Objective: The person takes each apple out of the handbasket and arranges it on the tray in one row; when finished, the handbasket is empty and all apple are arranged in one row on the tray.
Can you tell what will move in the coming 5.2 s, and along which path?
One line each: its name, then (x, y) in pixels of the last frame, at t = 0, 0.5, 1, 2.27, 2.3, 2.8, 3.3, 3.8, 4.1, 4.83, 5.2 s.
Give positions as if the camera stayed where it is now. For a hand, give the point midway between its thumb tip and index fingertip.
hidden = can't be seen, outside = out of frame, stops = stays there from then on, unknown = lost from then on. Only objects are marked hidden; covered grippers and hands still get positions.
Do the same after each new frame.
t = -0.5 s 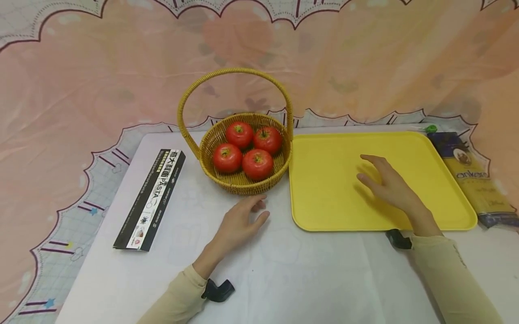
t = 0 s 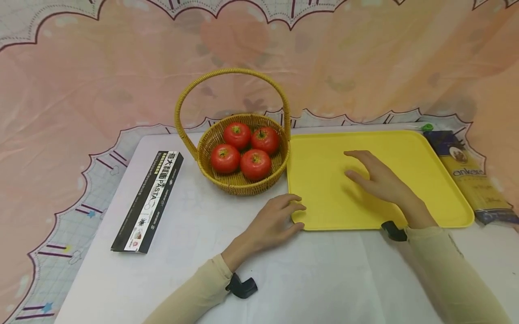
red apple: (255, 165) (255, 165) (255, 165) (255, 165) (255, 165) (254, 167) (254, 168) (256, 167) (260, 163) (269, 156) (280, 153)
left hand: (298, 218) (306, 228) stops
right hand: (340, 164) (316, 159) (286, 157) (247, 165) (247, 165) (244, 169) (242, 170) (243, 168) (247, 164) (259, 156) (269, 153)

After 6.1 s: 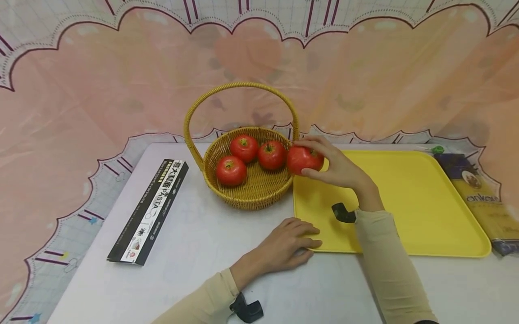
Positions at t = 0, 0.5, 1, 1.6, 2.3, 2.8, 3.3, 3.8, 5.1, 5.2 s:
red apple: (305, 159) (314, 158) (320, 159) (322, 163) stops
right hand: (292, 159) (301, 157) (307, 156) (309, 160) (308, 163) (307, 163) (305, 157) (294, 158) (260, 166) (259, 165)

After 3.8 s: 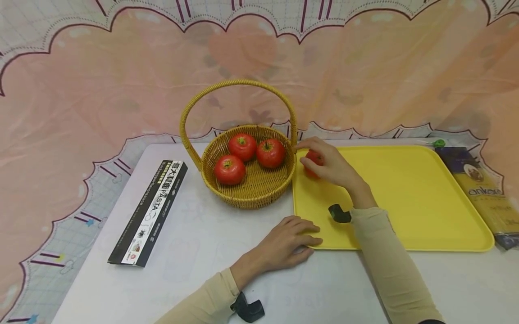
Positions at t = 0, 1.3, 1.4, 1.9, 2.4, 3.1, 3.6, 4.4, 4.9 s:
red apple: (271, 154) (271, 154) (271, 154) (269, 155) (269, 155) (267, 162) (266, 163) (270, 165) (275, 163)
right hand: (292, 156) (258, 165) (257, 164) (256, 162) (256, 162) (252, 167) (252, 166) (257, 166) (263, 166)

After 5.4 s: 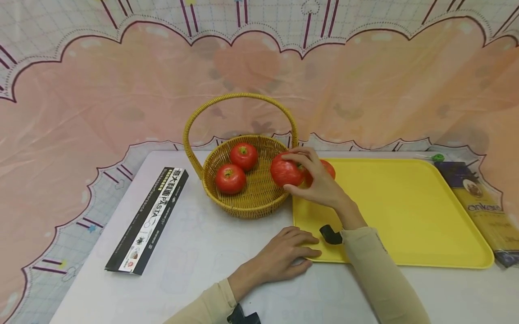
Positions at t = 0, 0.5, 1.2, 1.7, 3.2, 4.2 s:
red apple: (288, 170) (299, 167) (316, 163) (323, 160) (343, 163) (351, 167)
right hand: (278, 174) (289, 169) (304, 163) (312, 159) (330, 159) (338, 164)

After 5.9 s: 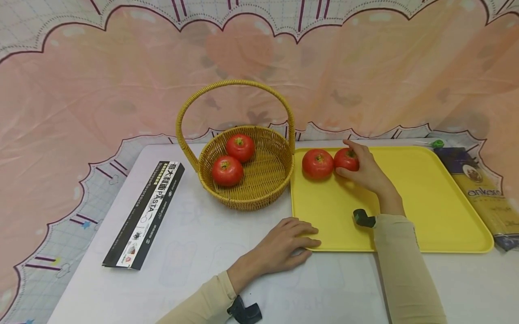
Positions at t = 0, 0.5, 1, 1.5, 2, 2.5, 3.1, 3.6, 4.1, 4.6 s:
right hand: (335, 155) (332, 152) (320, 150) (301, 156) (276, 164) (258, 167) (247, 163) (237, 155) (229, 150) (230, 152)

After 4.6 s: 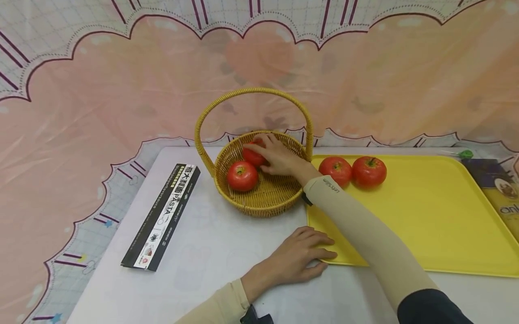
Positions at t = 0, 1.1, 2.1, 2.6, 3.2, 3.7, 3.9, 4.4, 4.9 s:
red apple: (256, 153) (264, 156) (272, 163) (277, 165) (286, 167) (293, 170) (299, 170) (313, 169) (325, 166)
right hand: (246, 157) (252, 158) (260, 163) (264, 165) (272, 167) (281, 170) (287, 170) (302, 168) (314, 165)

